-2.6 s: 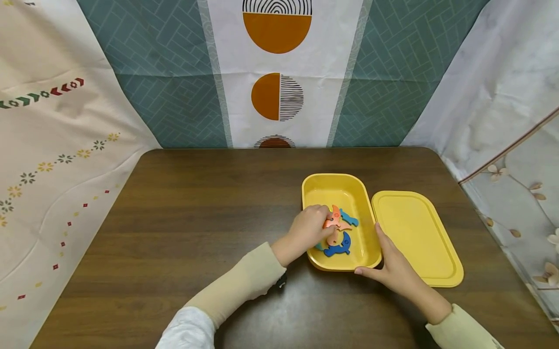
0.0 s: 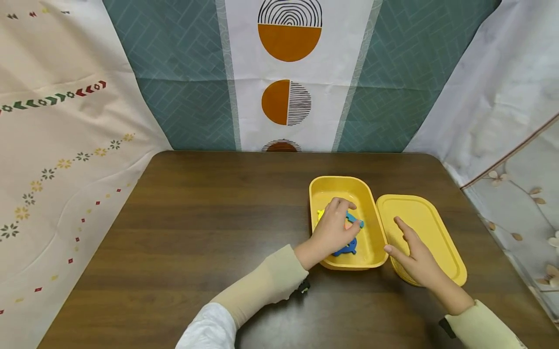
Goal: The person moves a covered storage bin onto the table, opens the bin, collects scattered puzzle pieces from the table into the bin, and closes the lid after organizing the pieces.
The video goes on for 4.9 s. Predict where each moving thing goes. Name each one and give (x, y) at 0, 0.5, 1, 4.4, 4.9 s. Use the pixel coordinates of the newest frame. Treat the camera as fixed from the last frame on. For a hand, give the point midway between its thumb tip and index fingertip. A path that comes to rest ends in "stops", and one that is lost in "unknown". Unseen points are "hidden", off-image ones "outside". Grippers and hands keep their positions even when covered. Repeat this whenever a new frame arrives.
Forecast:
left hand: (356, 216) (395, 234) (425, 259) (419, 258) (423, 252)
right hand: (389, 231) (422, 221) (444, 230) unknown

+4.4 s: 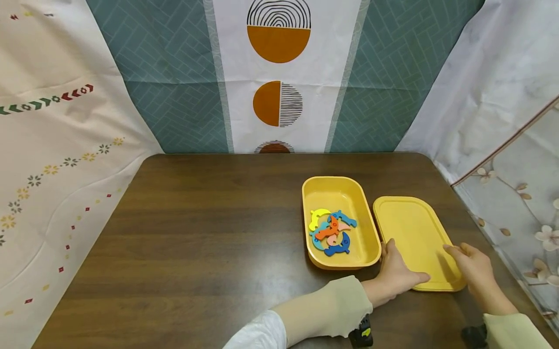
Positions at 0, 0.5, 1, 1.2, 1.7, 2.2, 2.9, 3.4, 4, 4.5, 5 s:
yellow plastic lid: (418, 242) (421, 235) (423, 232) (422, 228) (410, 221) (400, 215) (374, 207) (354, 208) (344, 213) (340, 218) (339, 220)
left hand: (410, 256) (414, 250) (416, 247) (415, 245) (404, 242) (389, 236) (355, 224) (336, 225) (326, 230) (319, 235) (319, 236)

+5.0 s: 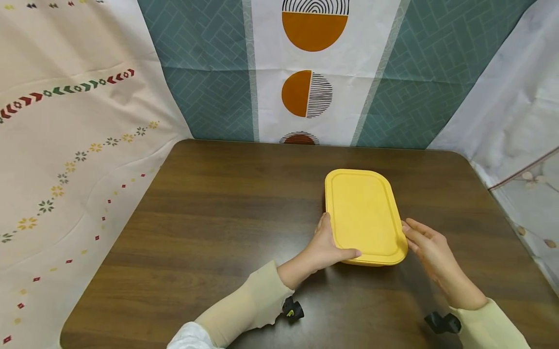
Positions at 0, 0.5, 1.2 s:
yellow plastic lid: (365, 216) (361, 214) (351, 210)
yellow storage bin: (363, 222) (360, 220) (350, 216)
left hand: (342, 230) (338, 227) (326, 223)
right hand: (404, 223) (399, 221) (386, 218)

